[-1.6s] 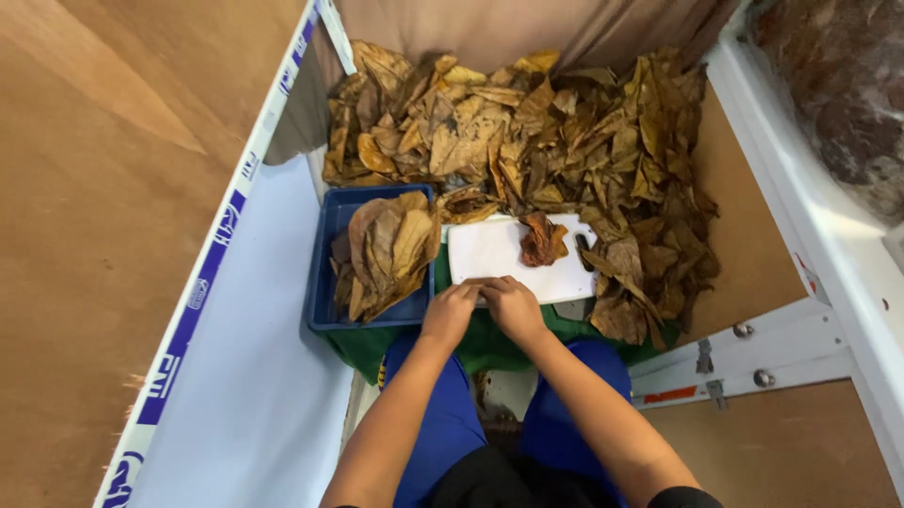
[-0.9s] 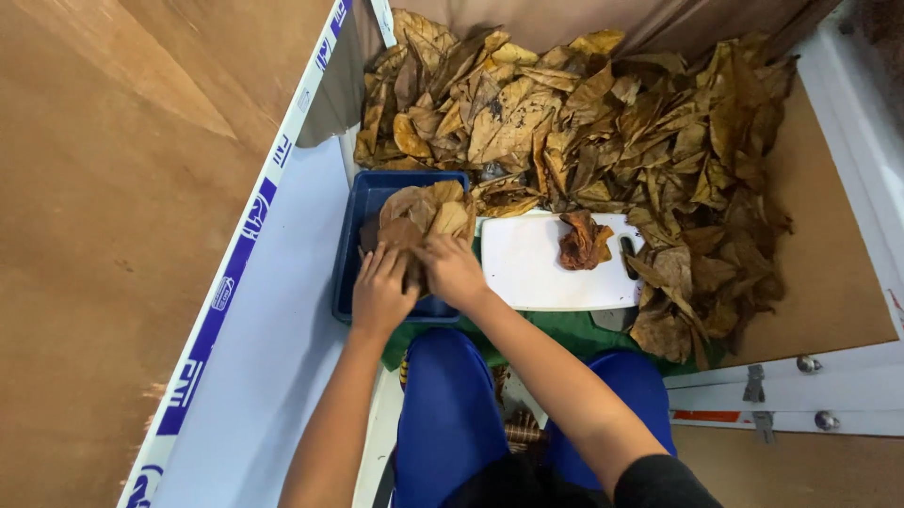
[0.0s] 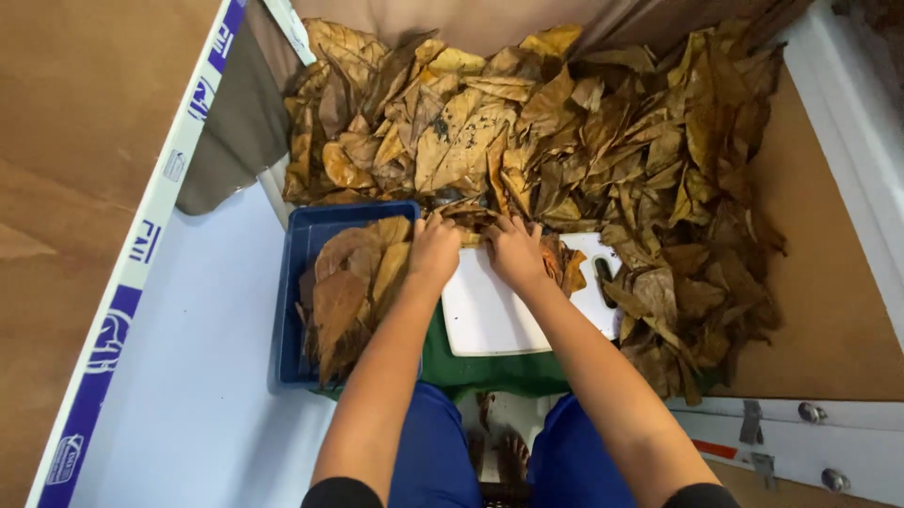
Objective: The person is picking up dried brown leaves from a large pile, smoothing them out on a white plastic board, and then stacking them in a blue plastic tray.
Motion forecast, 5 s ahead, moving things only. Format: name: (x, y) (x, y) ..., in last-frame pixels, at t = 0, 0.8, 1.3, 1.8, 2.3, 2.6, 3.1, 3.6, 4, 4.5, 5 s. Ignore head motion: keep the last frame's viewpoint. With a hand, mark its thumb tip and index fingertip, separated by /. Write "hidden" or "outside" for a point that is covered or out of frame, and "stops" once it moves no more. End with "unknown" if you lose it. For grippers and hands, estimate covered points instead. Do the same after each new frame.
yellow oval dried leaf: (475, 234) (509, 298) (516, 299) (513, 310) (509, 299) (506, 301) (505, 297) (505, 302) (504, 297) (494, 289) (490, 307)
crumpled orange-brown rag: (562, 265) (562, 265) (562, 265) (562, 265) (562, 265) (562, 265) (562, 265) (549, 268) (505, 314) (496, 291) (493, 258)
left hand: (452, 239)/(459, 239) (514, 313)/(455, 289) (517, 283)/(511, 285) (499, 300)/(502, 291) (502, 308)/(500, 282) (506, 303)/(493, 269) (501, 330)/(506, 305) (506, 339)/(503, 306) (489, 332)/(494, 307) (493, 345)/(488, 309) (506, 340)/(492, 308)
right hand: (491, 245)/(491, 235) (526, 318)/(517, 337) (529, 321)/(519, 337) (519, 341)/(524, 350) (511, 342)/(504, 315) (505, 339)/(515, 303) (507, 341)/(522, 301) (548, 292)/(544, 266) (498, 343)/(497, 321) (489, 306)/(483, 286) (493, 276)/(500, 263)

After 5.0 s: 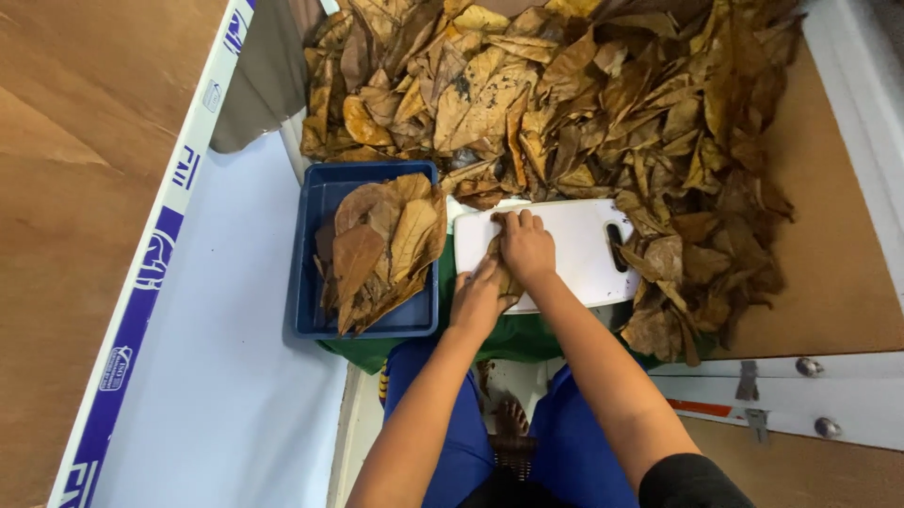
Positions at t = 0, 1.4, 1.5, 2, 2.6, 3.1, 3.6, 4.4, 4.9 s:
yellow oval dried leaf: (503, 265) (523, 267) (524, 266) (531, 263) (536, 258) (517, 269) (529, 258) (525, 250) (522, 254)
crumpled orange-brown rag: (503, 223) (549, 242) (554, 236) (576, 221) (516, 276) (522, 222) (542, 212) (527, 270) (560, 221)
left hand: (518, 297)/(504, 266) (523, 310)/(523, 284) (523, 310)/(523, 282) (511, 300)/(512, 273) (506, 316)/(506, 321) (508, 312)/(511, 306) (517, 299)/(526, 288) (512, 302)/(510, 289) (513, 293)/(518, 281)
right hand: (506, 237)/(512, 225) (547, 254)/(559, 245) (551, 247)/(563, 240) (576, 228)/(589, 219) (523, 286)/(524, 288) (525, 230)/(522, 217) (548, 216)/(551, 207) (530, 286)/(528, 259) (555, 235)/(561, 215)

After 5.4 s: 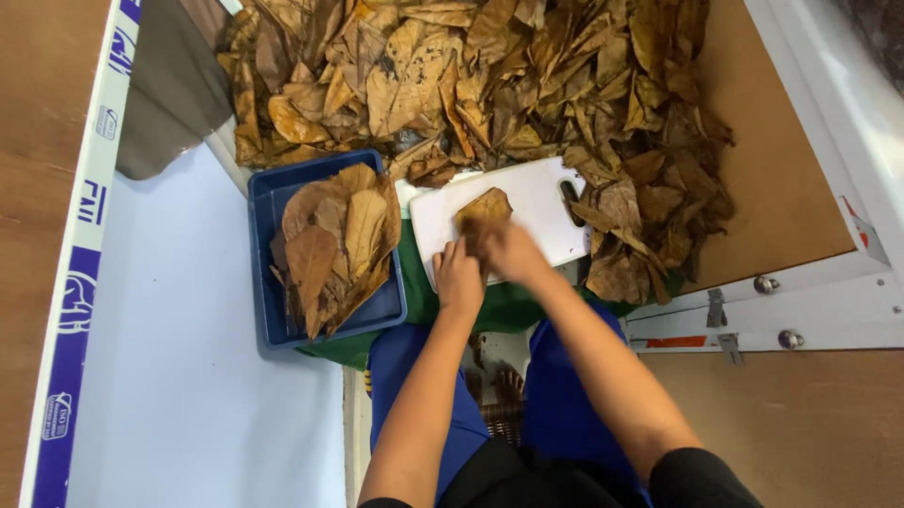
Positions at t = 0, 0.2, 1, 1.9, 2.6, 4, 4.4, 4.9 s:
yellow oval dried leaf: (483, 217) (482, 219) (494, 220) (494, 226) (482, 218) (482, 219) (482, 213) (474, 235)
crumpled orange-brown rag: (483, 236) (485, 244) (492, 241) (531, 188) (482, 247) (469, 248) (459, 225) (472, 178)
left hand: (482, 262)/(475, 265) (476, 262)/(475, 262) (485, 273)/(492, 259) (480, 265)/(487, 249) (470, 271)/(468, 256) (469, 284)/(457, 242) (471, 282)/(453, 242) (476, 279)/(470, 244)
right hand: (479, 242)/(472, 238) (492, 258)/(497, 257) (492, 243)/(486, 227) (534, 198)/(535, 189) (480, 250)/(485, 240) (477, 256)/(478, 250) (472, 223)/(470, 214) (481, 180)/(485, 173)

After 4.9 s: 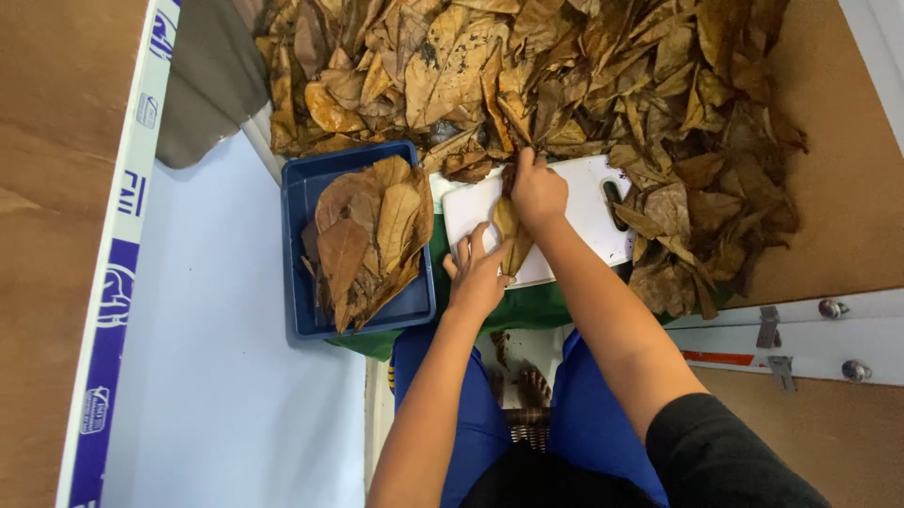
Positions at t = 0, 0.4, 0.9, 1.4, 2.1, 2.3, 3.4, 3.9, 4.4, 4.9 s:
crumpled orange-brown rag: (514, 175) (579, 233) (531, 231) (592, 179) (605, 212) (605, 212) (558, 220) (513, 238) (523, 184) (522, 196)
left hand: (510, 281)/(507, 243) (507, 284)/(498, 238) (511, 288)/(492, 237) (509, 288)/(494, 240) (500, 253)/(499, 236) (497, 230)/(504, 225) (517, 282)/(513, 264) (506, 283)/(507, 276) (511, 276)/(507, 266) (506, 285)/(507, 271)
right hand: (522, 176)/(527, 168) (583, 227)/(591, 222) (537, 233)/(534, 223) (572, 182)/(573, 172) (521, 233)/(519, 227) (532, 215)/(525, 217) (552, 239)/(556, 200) (516, 245)/(515, 229) (522, 195)/(525, 188) (530, 204)/(531, 195)

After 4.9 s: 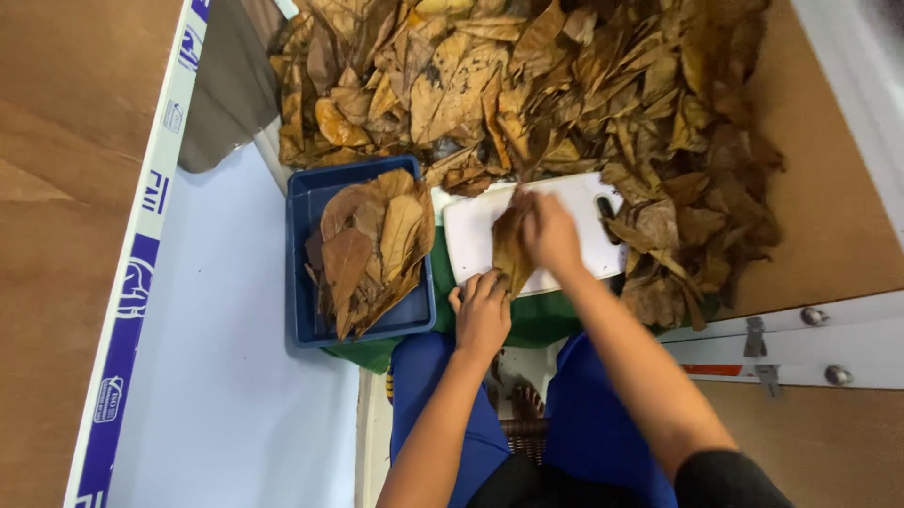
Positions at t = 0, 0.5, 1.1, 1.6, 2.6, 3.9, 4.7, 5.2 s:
yellow oval dried leaf: (510, 250) (518, 233) (505, 257) (518, 246) (523, 238) (514, 248) (512, 229) (512, 235)
crumpled orange-brown rag: (523, 209) (497, 262) (498, 201) (530, 226) (559, 199) (516, 206) (521, 256) (551, 201)
left hand: (506, 295)/(507, 282) (502, 298)/(497, 287) (510, 291)/(502, 281) (515, 289)/(516, 280) (520, 286)/(522, 274) (526, 307)/(525, 288) (507, 283)/(512, 283) (540, 317)/(520, 262)
right hand: (529, 217)/(530, 209) (499, 269)/(500, 264) (495, 211)/(501, 201) (537, 219)/(543, 228) (554, 201)/(564, 197) (520, 210)/(525, 203) (526, 276)/(524, 264) (542, 207)/(559, 191)

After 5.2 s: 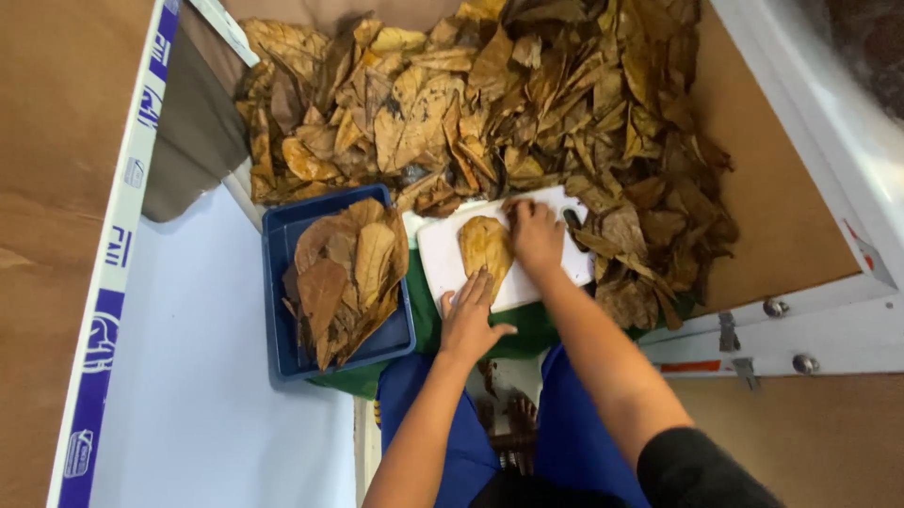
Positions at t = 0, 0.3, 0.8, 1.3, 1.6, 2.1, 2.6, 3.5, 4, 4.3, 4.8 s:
yellow oval dried leaf: (484, 251) (479, 250) (449, 258) (296, 247) (303, 278) (332, 281) stops
crumpled orange-brown rag: (520, 214) (527, 219) (527, 219) (527, 219) (527, 219) (527, 219) (527, 219) (528, 214) (527, 219) (548, 224) (485, 266)
folded yellow-tan dried leaf: hidden hidden hidden hidden hidden hidden (649, 146) (487, 237) (488, 259) (484, 253) (482, 248)
left hand: (515, 330)/(491, 278) (488, 301)/(487, 289) (439, 319)/(446, 300) (311, 334)/(311, 314) (368, 341)/(353, 319) (571, 233)/(579, 209) (636, 167)/(637, 161) (472, 259)/(466, 244) (482, 290)/(481, 277) (495, 287)/(481, 278) (487, 286)/(477, 281)
right hand: (509, 222)/(524, 205) (493, 272)/(494, 253) (460, 290)/(452, 284) (323, 295)/(301, 287) (377, 305)/(365, 293) (607, 198)/(615, 180) (648, 138)/(649, 141) (528, 256)/(525, 231) (534, 249)/(541, 229) (549, 243)/(558, 235) (495, 282)/(483, 265)

